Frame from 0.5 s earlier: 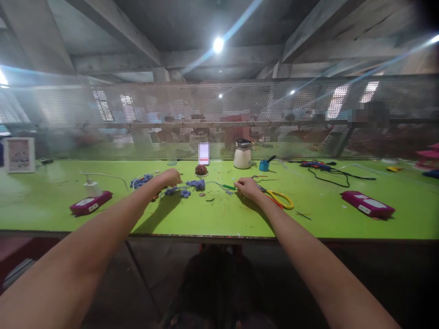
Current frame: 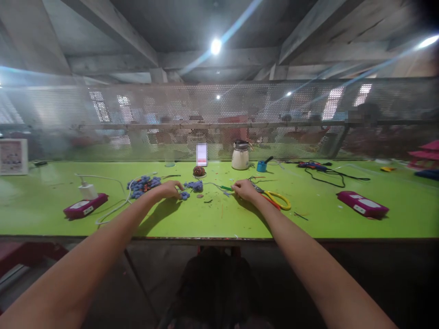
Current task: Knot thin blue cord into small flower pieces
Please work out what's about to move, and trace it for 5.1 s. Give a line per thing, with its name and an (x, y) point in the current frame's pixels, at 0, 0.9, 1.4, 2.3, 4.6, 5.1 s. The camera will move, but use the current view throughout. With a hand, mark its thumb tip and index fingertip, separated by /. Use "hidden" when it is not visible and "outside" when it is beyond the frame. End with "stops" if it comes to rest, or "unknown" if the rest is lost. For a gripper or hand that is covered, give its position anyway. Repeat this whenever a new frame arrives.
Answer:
blue cord flower piece: (198, 186) (198, 186) (198, 186) (198, 186) hidden (221, 175)

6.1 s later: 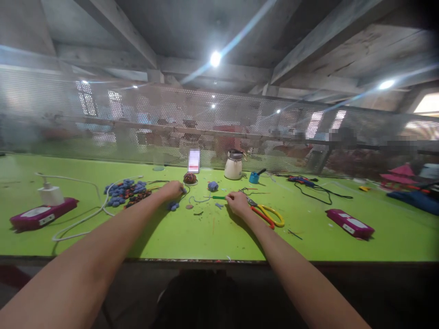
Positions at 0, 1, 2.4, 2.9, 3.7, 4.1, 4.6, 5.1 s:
blue cord flower piece: (183, 190) (210, 189) (211, 187) (211, 184) (213, 192) stops
left hand: (183, 194)/(184, 193) (208, 176)/(212, 185) unknown
right hand: (228, 197)/(226, 201) (215, 186)/(216, 188) (219, 183)/(221, 186) (212, 191)/(210, 190) (218, 187)/(218, 189) (215, 189)/(215, 192) stops

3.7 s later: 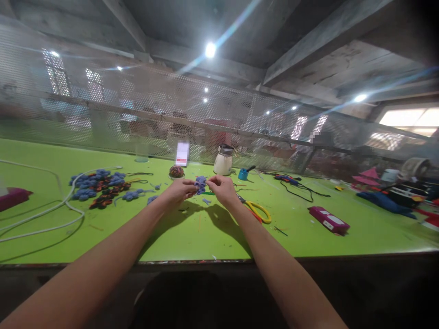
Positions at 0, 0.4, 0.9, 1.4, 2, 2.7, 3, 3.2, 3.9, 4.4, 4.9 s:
left hand: (202, 190)/(200, 187) (203, 192)/(202, 190) (202, 191)/(202, 189) (203, 188)/(200, 189) (201, 188)/(201, 184) (201, 186)/(201, 184) (199, 183)/(199, 182) (198, 181)/(197, 180) (198, 182)/(195, 181) (198, 182)/(197, 182) (201, 185)/(200, 185)
right hand: (206, 182)/(206, 184) (203, 184)/(202, 187) (203, 182)/(203, 185) (202, 184)/(202, 187) (204, 181)/(204, 184) (201, 184)/(202, 188) (200, 186)/(199, 189) (200, 185)/(198, 189) (200, 186)/(203, 195) (199, 187)/(204, 191) (208, 179)/(211, 182)

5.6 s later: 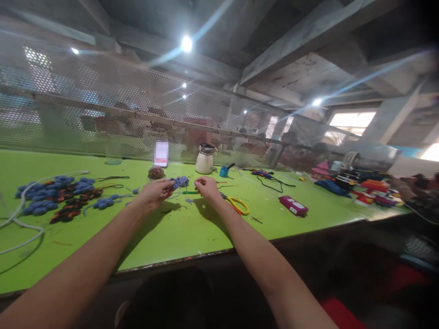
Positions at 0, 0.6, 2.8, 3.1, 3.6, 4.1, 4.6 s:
left hand: (176, 183)/(173, 182) (169, 180)/(167, 175) (177, 189)/(179, 177) (178, 189)/(181, 179) (178, 184)/(177, 176) (179, 184)/(179, 176) (182, 184)/(182, 176)
right hand: (195, 183)/(194, 184) (189, 196)/(186, 193) (187, 193)/(183, 188) (187, 193)/(183, 189) (180, 191)/(177, 188) (184, 189)/(182, 187) (184, 189)/(182, 187)

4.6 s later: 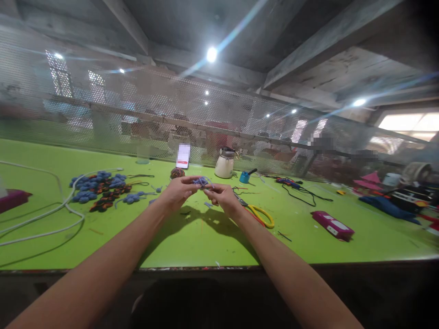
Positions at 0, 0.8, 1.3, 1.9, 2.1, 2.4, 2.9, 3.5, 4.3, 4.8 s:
green-handled crochet hook: (209, 190) (209, 191) (209, 193) (210, 195) (210, 197) (211, 199) (213, 198) (215, 191) (219, 190) (221, 192)
left hand: (203, 186)/(204, 178) (204, 185)/(203, 177) (202, 184)/(199, 180) (202, 182)/(199, 183) (204, 182)/(199, 185) (204, 184)/(199, 186) (200, 185)/(195, 184) (197, 186)/(194, 184) (197, 186)/(194, 184) (197, 191)/(201, 186)
right hand: (204, 191)/(203, 189) (205, 187)/(207, 197) (204, 189)/(208, 197) (205, 188)/(205, 195) (203, 190)/(204, 196) (204, 189)/(200, 194) (206, 189)/(205, 196) (210, 192)/(206, 192) (210, 192)/(207, 190) (212, 193)/(211, 196)

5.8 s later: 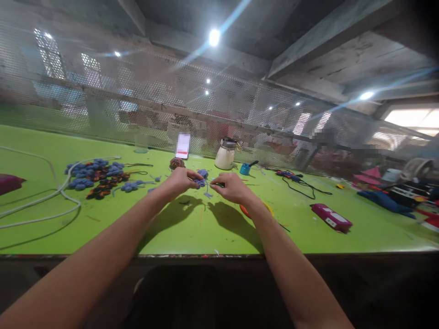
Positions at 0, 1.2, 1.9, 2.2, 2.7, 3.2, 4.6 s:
green-handled crochet hook: (218, 184) (217, 187) (219, 185) (220, 184) (228, 169) (207, 186) (208, 184)
right hand: (212, 186)/(208, 186) (211, 188)/(210, 187) (214, 184)/(214, 191) (214, 185)/(212, 189) (216, 172)/(215, 175) (207, 187)/(203, 187) (207, 187)/(206, 189)

